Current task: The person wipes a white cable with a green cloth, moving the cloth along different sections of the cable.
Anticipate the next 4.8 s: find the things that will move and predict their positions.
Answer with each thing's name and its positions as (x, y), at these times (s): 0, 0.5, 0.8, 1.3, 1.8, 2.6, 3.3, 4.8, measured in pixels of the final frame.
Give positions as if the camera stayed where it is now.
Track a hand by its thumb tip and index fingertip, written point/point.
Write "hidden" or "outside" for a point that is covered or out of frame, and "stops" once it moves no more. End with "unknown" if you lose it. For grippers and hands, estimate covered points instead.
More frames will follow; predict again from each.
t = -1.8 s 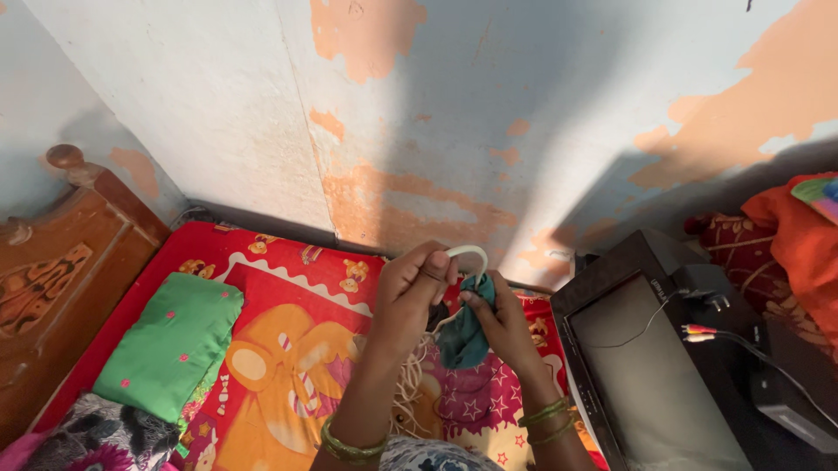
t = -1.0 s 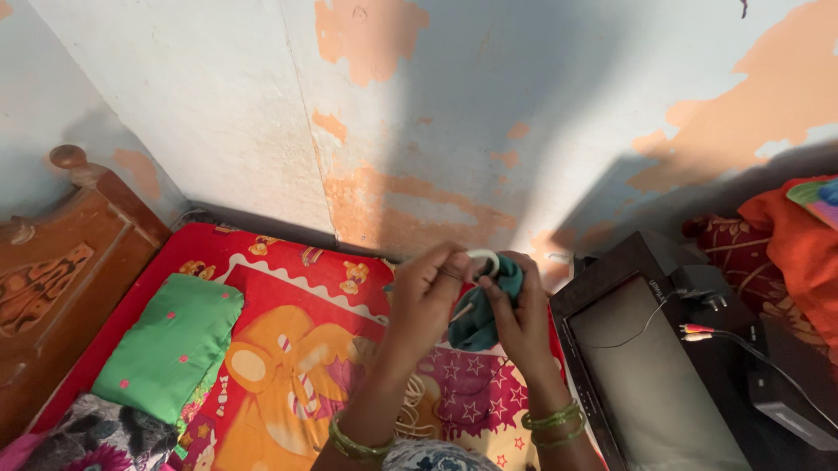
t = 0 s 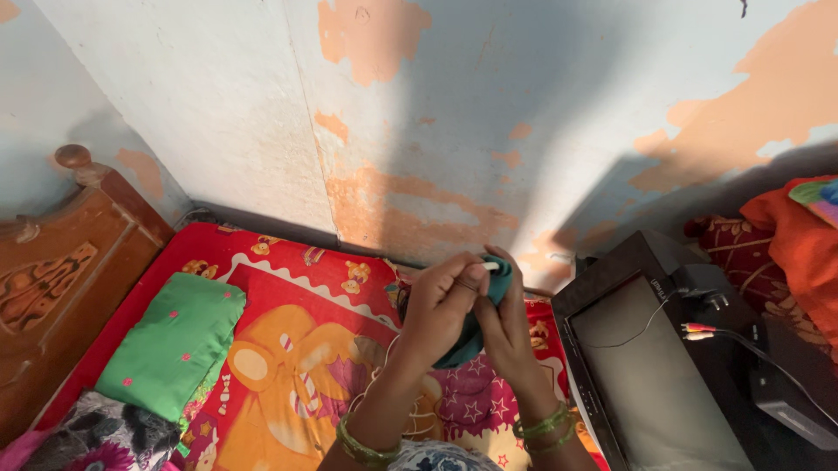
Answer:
white cable: (490, 266) (478, 264) (487, 267) (489, 268) (449, 281) (461, 288) (453, 290) (414, 300)
dark green cloth: (477, 317) (475, 313) (473, 319) (480, 307) (494, 296) (459, 323) (449, 326) (471, 313)
left hand: (481, 267)/(484, 288) (467, 260)/(470, 283) (481, 268)/(482, 286) (484, 268)/(481, 288) (422, 264)/(432, 301) (444, 291)/(445, 308) (438, 290)/(437, 306) (387, 274)/(392, 298)
right hand: (483, 293)/(491, 252) (488, 284)/(496, 256) (479, 283)/(479, 270) (485, 278)/(492, 260) (507, 270)/(501, 251) (472, 297)/(467, 273) (453, 298)/(458, 277) (488, 287)/(478, 269)

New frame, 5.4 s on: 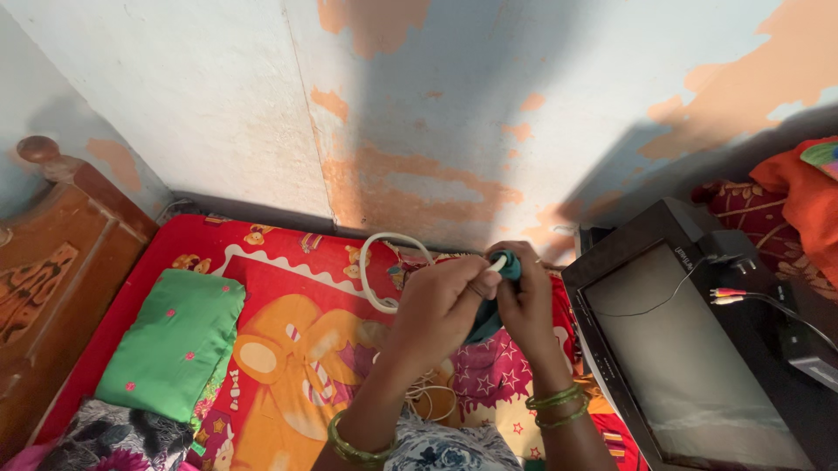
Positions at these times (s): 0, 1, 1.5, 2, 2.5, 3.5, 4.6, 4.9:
white cable: (426, 255) (379, 296) (377, 303) (381, 302) (450, 254) (475, 239) (474, 245) (425, 381)
dark green cloth: (491, 301) (492, 292) (489, 294) (491, 293) (478, 295) (477, 308) (467, 303) (484, 293)
left hand: (494, 276)/(487, 283) (490, 262)/(490, 268) (490, 259)/(485, 278) (489, 258)/(482, 279) (426, 245)/(435, 280) (459, 244)/(469, 269) (467, 251)/(472, 275) (479, 255)/(482, 276)
right hand: (501, 275)/(496, 252) (497, 273)/(500, 251) (498, 274)/(507, 249) (501, 270)/(506, 248) (488, 258)/(490, 247) (479, 271)/(482, 253) (471, 275)/(475, 249) (493, 270)/(497, 248)

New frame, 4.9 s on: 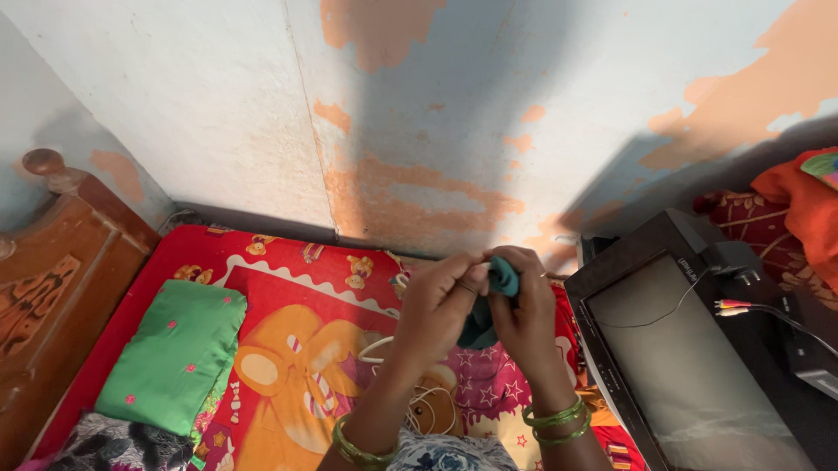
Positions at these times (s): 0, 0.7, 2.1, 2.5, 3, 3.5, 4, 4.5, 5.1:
white cable: (426, 391) (496, 270) (449, 341) (445, 330) (451, 270) (456, 341) (461, 322) (455, 332) (475, 322)
dark green cloth: (484, 304) (480, 318) (521, 317) (488, 350) (498, 362) (552, 321) (670, 326) (583, 357) (529, 292)
left hand: (480, 265)/(482, 286) (485, 276)/(487, 298) (435, 252)/(450, 270) (440, 256)/(451, 265) (508, 334)/(523, 344) (453, 290)/(445, 293) (338, 245)/(339, 244) (278, 213)/(299, 230) (485, 255)/(491, 262)
right hand: (493, 281)/(497, 258) (483, 278)/(485, 263) (542, 265)/(546, 258) (471, 299)/(470, 287) (487, 307)/(480, 291) (591, 258)/(584, 254) (758, 279)/(755, 283) (619, 299)/(614, 307) (606, 242)/(549, 247)

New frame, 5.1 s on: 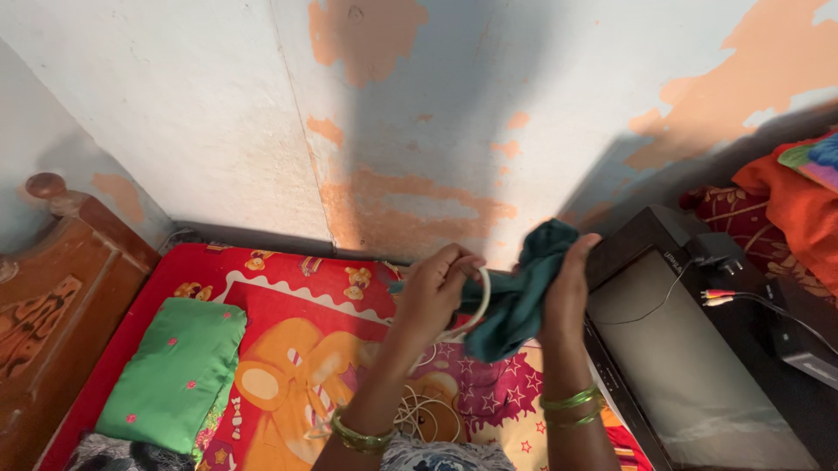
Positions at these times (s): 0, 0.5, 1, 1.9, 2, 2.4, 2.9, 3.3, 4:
white cable: (465, 324) (427, 387) (434, 309) (451, 318) (478, 273) (464, 273) (470, 263) (428, 340) (465, 319)
dark green cloth: (519, 294) (463, 295) (481, 310) (481, 309) (476, 316) (455, 325) (462, 332) (445, 352) (595, 295)
left hand: (472, 260)/(478, 266) (452, 241)/(456, 247) (426, 228)/(438, 236) (444, 239)/(453, 247) (463, 250)/(469, 253) (448, 249)/(455, 255) (459, 248)/(465, 258) (410, 236)/(423, 246) (380, 244)/(368, 239)
right hand: (590, 243)/(536, 250) (462, 287)/(471, 245) (506, 280)/(498, 262) (500, 289)/(515, 271) (519, 292)/(516, 263) (458, 311)/(475, 296) (487, 285)/(478, 280) (441, 314)/(439, 300) (625, 252)/(639, 254)

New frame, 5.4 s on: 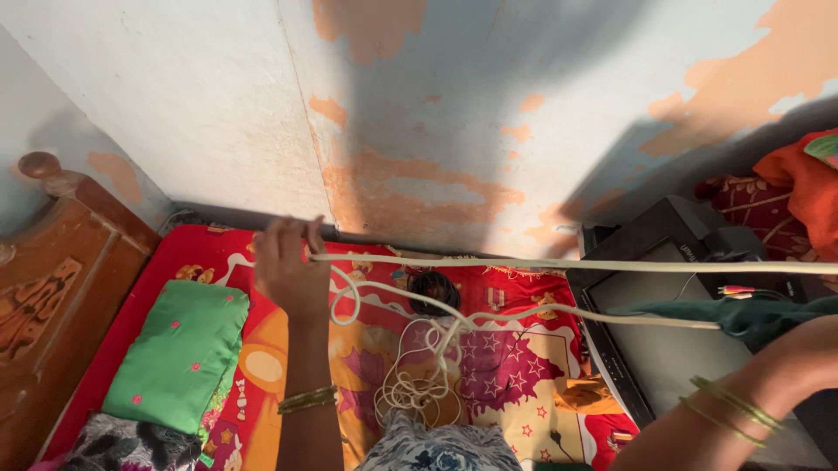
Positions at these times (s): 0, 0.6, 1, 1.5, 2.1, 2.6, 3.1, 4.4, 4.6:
white cable: (458, 318) (446, 310) (460, 356) (461, 317) (466, 313) (450, 283) (472, 299) (412, 271) (403, 288)
dark green cloth: (753, 318) (694, 263) (655, 230) (726, 234) (682, 197) (621, 167) (670, 164) outside (830, 277)
left hand: (318, 218)/(302, 227) (368, 231)/(422, 256) (456, 256)/(466, 324) (386, 275)/(370, 296) (390, 274)/(362, 288) (474, 291)/(466, 302) (464, 276)/(460, 281) (151, 194)/(151, 170) (250, 222)/(252, 219)
right hand: (836, 267)/(823, 284) (808, 212)/(795, 227) (744, 178)/(748, 184) (833, 178)/(800, 188) (793, 147)/(767, 141) (729, 99)/(725, 93) (790, 118)/(801, 108) outside outside

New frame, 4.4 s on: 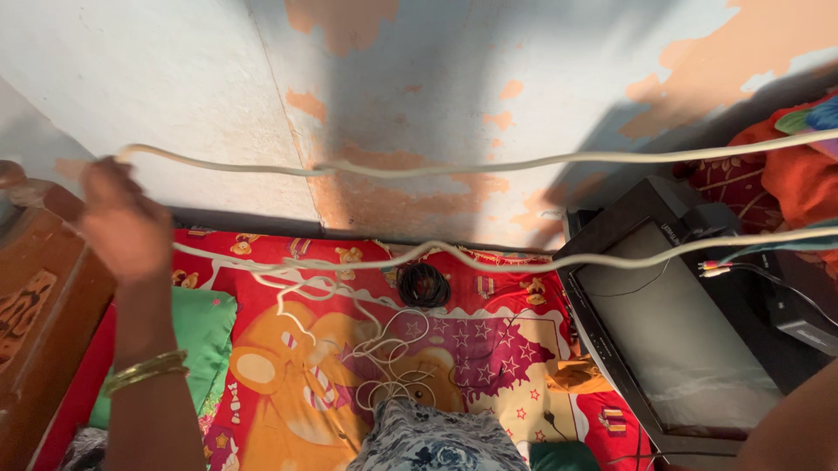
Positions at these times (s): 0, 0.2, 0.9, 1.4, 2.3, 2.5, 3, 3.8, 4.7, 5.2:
white cable: (393, 263) (386, 281) (456, 364) (491, 255) (442, 298) (381, 340) (489, 255) (457, 299) (448, 303) (476, 299)
dark green cloth: (805, 241) (784, 249) (523, 287) (473, 316) (465, 299) (485, 293) (486, 287) (497, 296) (536, 256) (549, 235)
left hand: (125, 199)/(124, 175) (230, 224)/(231, 222) (488, 234)/(489, 230) (475, 236)/(475, 257) (454, 216)/(458, 234) (486, 235)/(484, 245) (488, 218)/(488, 229) (427, 237)/(432, 247) (186, 272)/(196, 276) (458, 250)/(449, 249)
right hand: outside outside (522, 233)/(536, 217) (476, 283)/(485, 270) (469, 270)/(474, 256) (494, 261)/(505, 238) (493, 260)/(501, 239) (492, 267)/(492, 253) (545, 207)/(545, 210) (580, 178)/(568, 190)

